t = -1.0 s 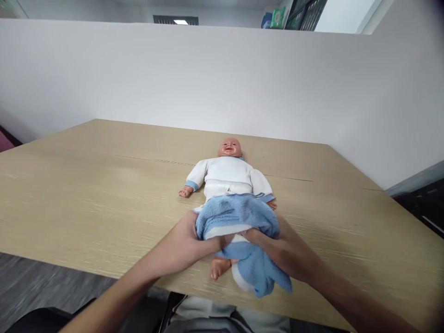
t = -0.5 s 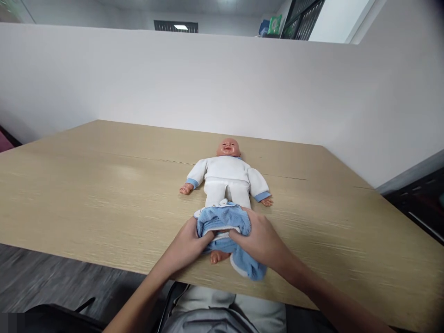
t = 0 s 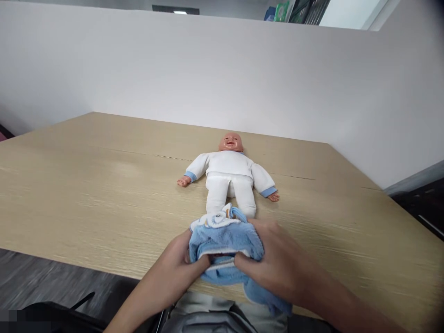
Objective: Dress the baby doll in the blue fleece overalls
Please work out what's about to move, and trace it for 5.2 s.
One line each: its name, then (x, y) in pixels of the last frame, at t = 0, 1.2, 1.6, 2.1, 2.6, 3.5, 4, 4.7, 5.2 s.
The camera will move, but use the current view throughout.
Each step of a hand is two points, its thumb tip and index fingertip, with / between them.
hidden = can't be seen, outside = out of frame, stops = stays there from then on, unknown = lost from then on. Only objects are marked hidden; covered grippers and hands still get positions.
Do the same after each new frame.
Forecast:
blue fleece overalls: (228, 248) (221, 236) (224, 219) (235, 226) (239, 232) (249, 228) (254, 233) (253, 223) (251, 241)
left hand: (213, 247)/(218, 230) (207, 240)/(203, 218) (205, 211)/(208, 202) (220, 204)/(222, 185) (241, 222)/(242, 214) (239, 236)/(248, 225) (243, 237)/(250, 228) (236, 237)/(247, 226) (253, 247)/(261, 227)
right hand: (238, 249)/(239, 250) (231, 245)/(221, 223) (228, 226)/(222, 196) (248, 221)/(236, 204) (258, 223)/(247, 219) (266, 228)/(259, 233) (272, 225)/(258, 226) (262, 239)/(251, 219) (256, 252)/(256, 235)

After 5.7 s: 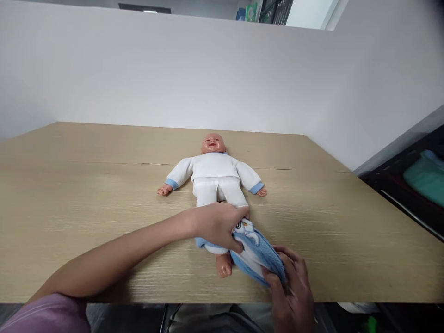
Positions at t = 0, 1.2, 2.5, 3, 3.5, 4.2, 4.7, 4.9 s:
blue fleece overalls: (248, 248) (237, 229) (222, 220) (218, 206) stops
left hand: (241, 252)/(246, 225) (231, 235)/(240, 213) (200, 210)/(205, 201) (198, 180)/(198, 181) unknown
right hand: (267, 264)/(262, 259) (251, 233)/(253, 216) (237, 191)/(234, 199) (231, 177)/(232, 179) (232, 175)/(229, 181) (237, 202)/(231, 186) unknown

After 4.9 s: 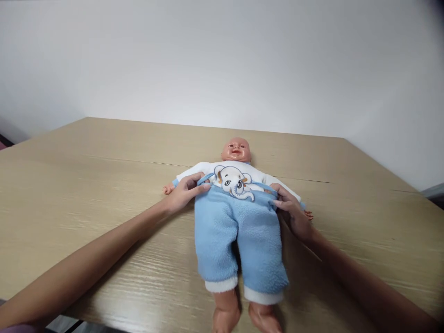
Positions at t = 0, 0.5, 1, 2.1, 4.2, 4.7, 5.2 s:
blue fleece overalls: (239, 225) (236, 219) (237, 221) (237, 212) (232, 214) (232, 215) (234, 218)
left hand: (213, 183)/(207, 187) (211, 182)/(211, 185) (211, 175)/(211, 182) (205, 173)/(207, 177) unknown
right hand: (271, 198)/(269, 197) (261, 187)/(260, 195) (263, 183)/(260, 185) (196, 167)/(191, 162) (229, 164)/(224, 161) (229, 162)/(224, 158) (238, 170)/(240, 169)

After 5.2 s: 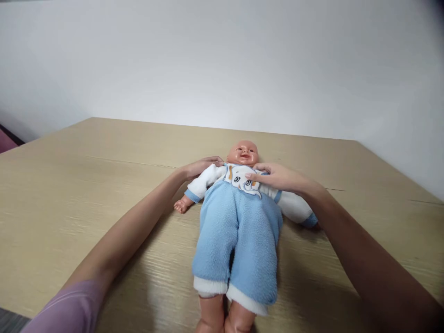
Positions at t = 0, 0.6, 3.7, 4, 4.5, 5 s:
left hand: (228, 165)/(225, 168) (210, 177)/(210, 166) (259, 174)/(263, 174) (261, 175)/(263, 176) (265, 174)/(265, 172) (212, 190)/(209, 191)
right hand: (243, 177)/(245, 174) (300, 225)/(302, 203) (278, 198)/(273, 187) (305, 201)/(300, 198) (312, 206)/(313, 195) (265, 200)/(266, 209)

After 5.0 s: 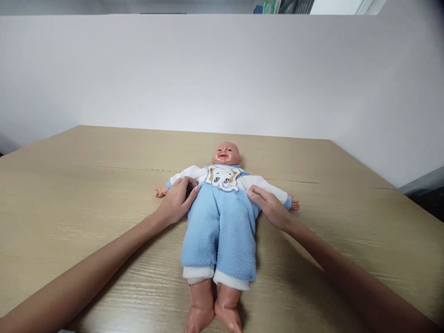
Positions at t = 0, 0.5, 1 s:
left hand: (199, 187)/(197, 189) (199, 182)/(195, 189) (216, 177)/(215, 176)
right hand: (246, 193)/(248, 201) (248, 189)/(255, 190) (274, 203)/(279, 184)

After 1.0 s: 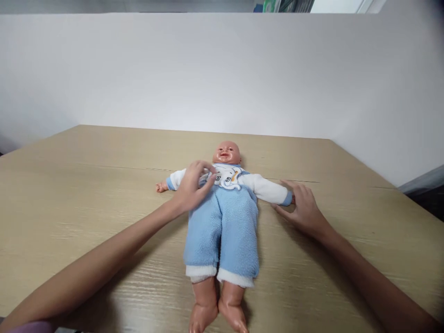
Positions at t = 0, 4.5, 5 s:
right hand: (274, 202)/(280, 183) (241, 214)/(238, 214) (249, 221)/(259, 228)

